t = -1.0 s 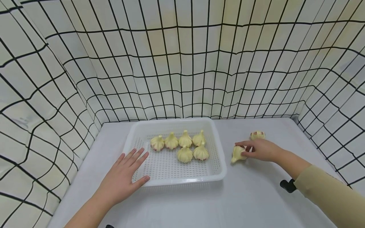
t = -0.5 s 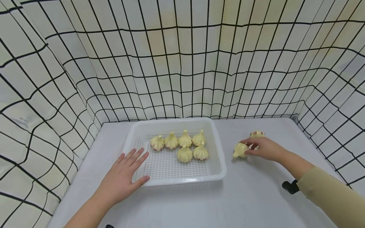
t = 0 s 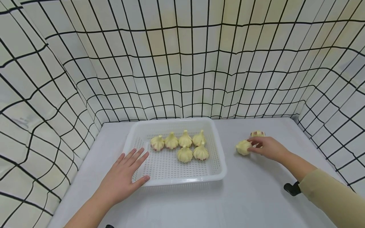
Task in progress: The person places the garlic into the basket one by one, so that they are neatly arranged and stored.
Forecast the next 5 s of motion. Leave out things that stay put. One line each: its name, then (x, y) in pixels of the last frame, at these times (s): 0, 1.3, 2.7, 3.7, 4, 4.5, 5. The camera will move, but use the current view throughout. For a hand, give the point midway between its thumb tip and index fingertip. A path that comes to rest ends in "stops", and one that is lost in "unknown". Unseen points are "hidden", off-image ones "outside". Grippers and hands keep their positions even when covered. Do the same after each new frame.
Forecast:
pale yellow garlic bulb: (244, 148) (244, 150) (242, 150) (235, 130) (222, 125) (196, 126) (174, 131)
right hand: (239, 146) (240, 147) (240, 145) (233, 124) (221, 118) (193, 118) (168, 122)

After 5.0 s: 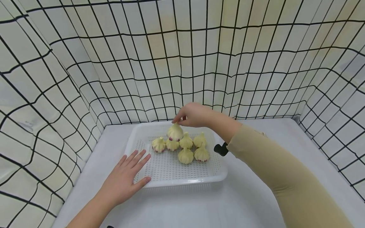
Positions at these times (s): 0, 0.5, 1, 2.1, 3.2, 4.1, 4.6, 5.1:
pale yellow garlic bulb: (175, 132) (167, 144) (170, 151) (169, 157) stops
right hand: (169, 124) (159, 136) (161, 144) (164, 148) (187, 130) (240, 134) (249, 133) (247, 135)

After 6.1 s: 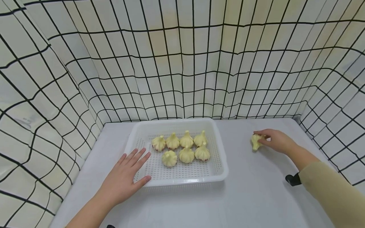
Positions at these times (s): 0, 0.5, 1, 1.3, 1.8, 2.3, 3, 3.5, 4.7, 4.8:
pale yellow garlic bulb: (257, 141) (252, 146) (253, 149) (255, 149) (250, 153) (251, 153) (251, 153) (251, 154) (239, 131) (233, 130)
right hand: (248, 137) (243, 142) (244, 146) (247, 146) (246, 150) (249, 148) (248, 150) (245, 152) (236, 125) (231, 122)

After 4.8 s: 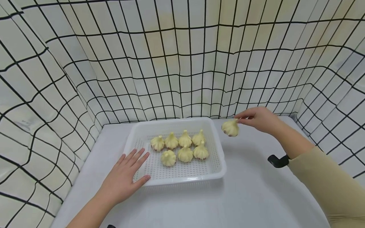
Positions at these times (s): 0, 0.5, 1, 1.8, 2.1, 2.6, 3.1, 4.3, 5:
pale yellow garlic bulb: (230, 128) (200, 124) (172, 129) (155, 147) (155, 151) (154, 155) stops
right hand: (228, 121) (196, 116) (166, 120) (146, 141) (144, 145) (143, 148) (145, 148) (163, 156) (165, 146)

